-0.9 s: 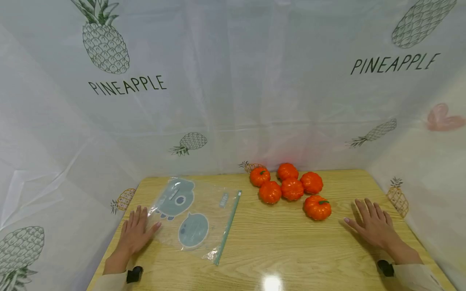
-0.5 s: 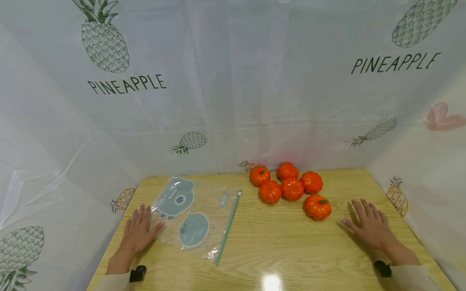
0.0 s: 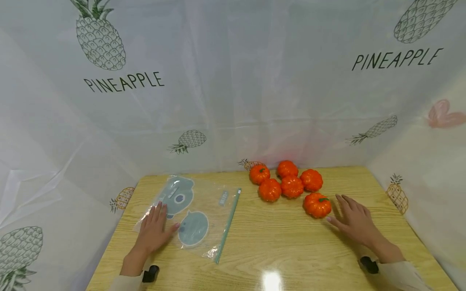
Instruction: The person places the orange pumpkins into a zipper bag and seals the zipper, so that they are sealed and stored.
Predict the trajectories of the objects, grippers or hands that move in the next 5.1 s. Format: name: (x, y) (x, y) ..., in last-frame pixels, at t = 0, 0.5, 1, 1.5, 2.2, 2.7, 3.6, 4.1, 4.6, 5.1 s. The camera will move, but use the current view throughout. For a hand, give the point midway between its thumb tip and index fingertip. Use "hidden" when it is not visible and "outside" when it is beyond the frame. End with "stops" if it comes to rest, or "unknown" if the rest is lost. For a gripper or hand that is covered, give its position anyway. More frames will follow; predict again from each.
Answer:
small orange pumpkin: (317, 205) (317, 205) (317, 205) (317, 205) (317, 206) (317, 207) (304, 219) (272, 224) (250, 222) (237, 221)
left hand: (169, 217) (193, 222) (215, 232) (225, 240) (221, 237) (219, 244) (218, 233) stops
right hand: (336, 210) (327, 210) (324, 209) (324, 209) (324, 210) (324, 210) (309, 223) (277, 227) (253, 226) (240, 225)

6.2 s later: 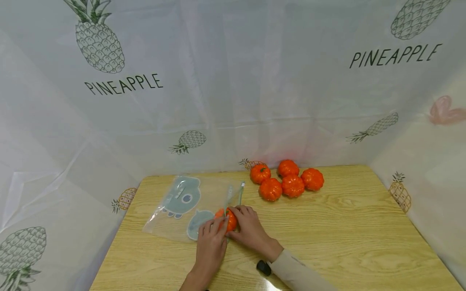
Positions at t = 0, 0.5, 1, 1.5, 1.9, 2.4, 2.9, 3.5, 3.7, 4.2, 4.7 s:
small orange pumpkin: (226, 219) (226, 220) (218, 221) (212, 215) stops
small orange pumpkin: (270, 189) (270, 189) (270, 189) (270, 189) (270, 189) (270, 190) (270, 190) (267, 194) (264, 199) (244, 214) (238, 218)
right hand: (228, 223) (231, 224) (229, 224) (245, 211) (263, 197) (266, 192) (266, 190) (267, 196) (264, 202) (245, 217) (237, 221)

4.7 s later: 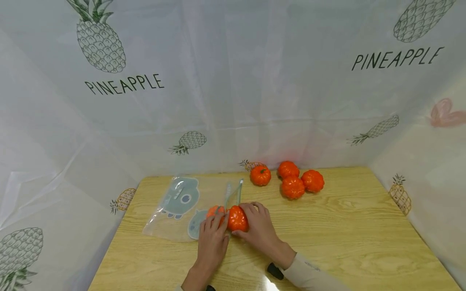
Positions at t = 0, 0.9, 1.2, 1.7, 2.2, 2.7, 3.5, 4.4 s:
small orange pumpkin: (238, 219) (230, 218) (229, 219) (224, 217) (220, 216) (216, 217) (212, 217) (212, 217)
right hand: (237, 223) (228, 222) (235, 223) (230, 221) (229, 221) (229, 223) (263, 208) (295, 192)

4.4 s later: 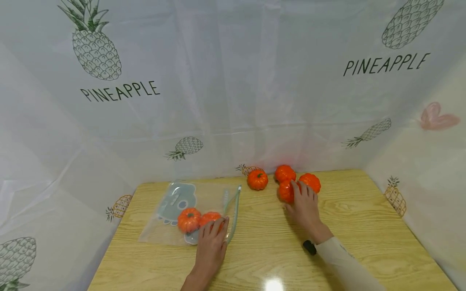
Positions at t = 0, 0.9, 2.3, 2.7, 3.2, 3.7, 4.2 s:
small orange pumpkin: (289, 192) (288, 193) (238, 220) (238, 217) (235, 219) (225, 222) (224, 222)
right hand: (292, 196) (291, 195) (239, 225) (239, 222) (235, 222) (227, 226) (230, 227)

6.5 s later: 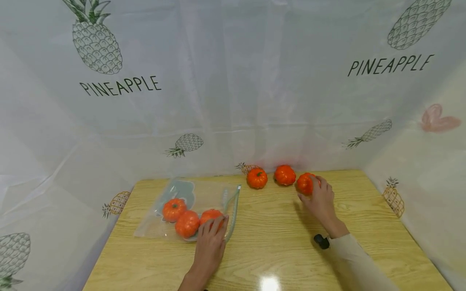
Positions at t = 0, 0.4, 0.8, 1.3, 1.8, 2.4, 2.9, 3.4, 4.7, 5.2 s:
small orange pumpkin: (307, 184) (306, 183) (307, 183) (307, 185) (291, 201) (257, 209) (243, 208) (238, 204) (228, 207) (226, 206)
right hand: (308, 188) (310, 186) (312, 185) (312, 188) (295, 204) (260, 212) (245, 211) (240, 207) (232, 210) (236, 212)

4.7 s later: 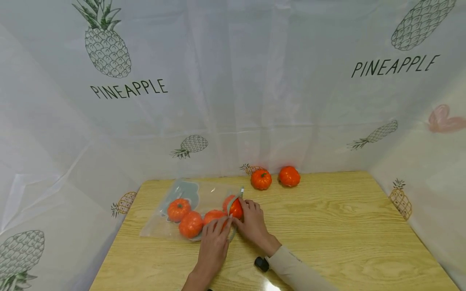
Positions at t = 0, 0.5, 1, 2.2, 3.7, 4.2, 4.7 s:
small orange pumpkin: (233, 207) (231, 206) (227, 204) (221, 202) stops
right hand: (236, 210) (240, 212) (236, 211) (271, 201) (295, 179) (294, 178) (296, 183)

